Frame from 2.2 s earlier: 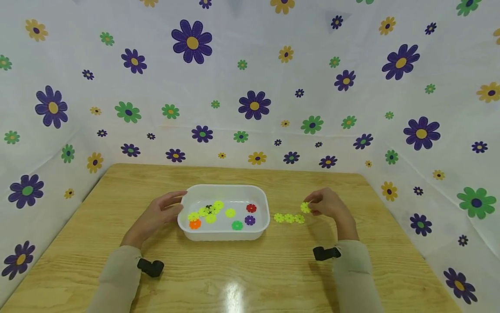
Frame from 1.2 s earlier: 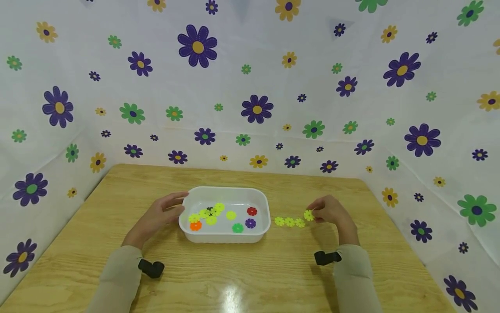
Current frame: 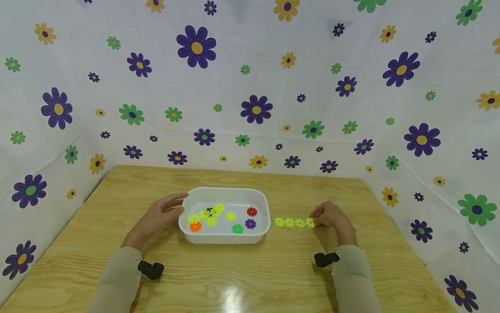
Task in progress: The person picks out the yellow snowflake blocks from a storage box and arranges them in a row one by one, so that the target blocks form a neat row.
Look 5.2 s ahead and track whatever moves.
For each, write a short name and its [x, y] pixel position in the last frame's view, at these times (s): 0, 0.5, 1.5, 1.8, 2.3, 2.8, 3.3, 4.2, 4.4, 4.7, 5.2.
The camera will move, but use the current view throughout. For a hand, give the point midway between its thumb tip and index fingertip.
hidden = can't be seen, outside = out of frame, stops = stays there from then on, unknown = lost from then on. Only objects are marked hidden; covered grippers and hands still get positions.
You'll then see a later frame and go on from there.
yellow snowflake block: [231, 217] [231, 217] [231, 217] [231, 217] [231, 217] [231, 217] [231, 217] [237, 214] [246, 212] [260, 209] [281, 209]
right hand: [313, 218] [313, 219] [310, 214] [299, 208] [270, 200] [244, 206] [233, 212] [238, 210] [246, 207] [260, 205] [282, 205]

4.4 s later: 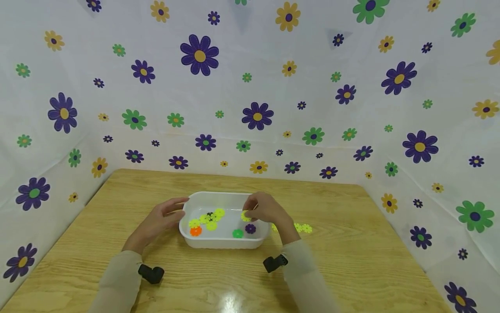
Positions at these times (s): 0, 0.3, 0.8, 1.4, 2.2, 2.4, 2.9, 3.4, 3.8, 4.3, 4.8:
yellow snowflake block: [246, 217] [260, 213] [282, 214] [304, 220] [316, 225] [317, 227] stops
right hand: [246, 211] [260, 209] [282, 209] [304, 216] [316, 221] [317, 222] [317, 223] [317, 223] [318, 222] [302, 214] [272, 204]

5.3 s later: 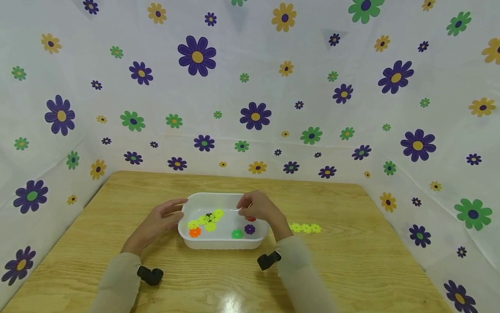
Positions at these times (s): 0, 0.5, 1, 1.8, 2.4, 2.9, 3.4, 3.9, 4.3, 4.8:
yellow snowflake block: [211, 227] [211, 227] [211, 227] [210, 228] [217, 223] [230, 218] [247, 215] [264, 212] [281, 213] [298, 216]
right hand: [240, 210] [224, 217] [216, 221] [214, 225] [220, 218] [234, 213] [250, 210] [268, 207] [283, 208] [299, 211]

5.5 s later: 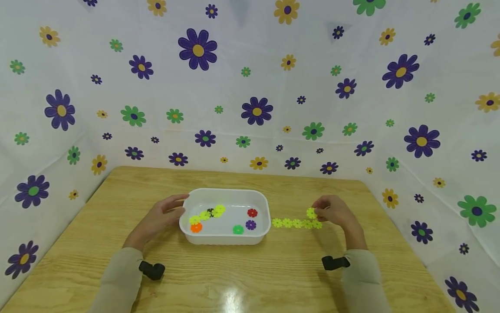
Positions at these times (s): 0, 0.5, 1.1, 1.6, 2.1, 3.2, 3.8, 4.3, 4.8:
yellow snowflake block: [312, 213] [317, 215] [321, 217] [323, 218] [325, 220] [327, 224] stops
right hand: [313, 209] [319, 210] [324, 212] [326, 213] [328, 215] [329, 220] [328, 217] [303, 208] [270, 203]

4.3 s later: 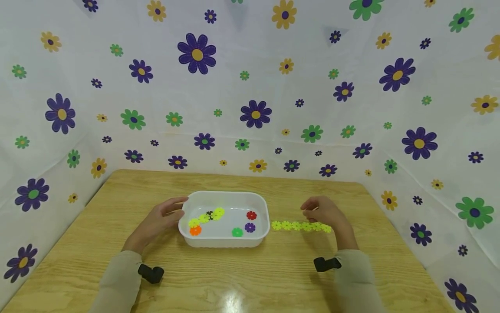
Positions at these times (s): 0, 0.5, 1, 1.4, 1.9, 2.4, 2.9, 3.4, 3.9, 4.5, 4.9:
yellow snowflake block: [220, 211] [220, 211] [220, 211] [220, 211] [220, 215] [221, 219] [237, 210] [257, 207] [281, 207] [306, 209] [321, 212]
right hand: [302, 210] [269, 205] [243, 205] [226, 208] [224, 214] [227, 215] [240, 207] [260, 204] [282, 203] [306, 204] [320, 207]

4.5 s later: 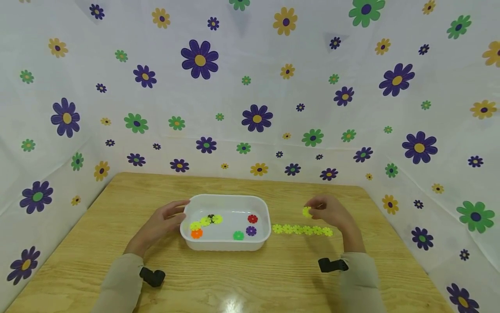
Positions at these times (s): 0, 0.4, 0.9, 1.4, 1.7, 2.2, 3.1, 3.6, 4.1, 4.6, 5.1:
yellow snowflake block: [307, 212] [322, 215] [334, 221] [338, 227] [339, 229] stops
right hand: [307, 208] [321, 211] [334, 216] [339, 221] [339, 224] [338, 226] [338, 223] [319, 212] [284, 206] [253, 205] [231, 211]

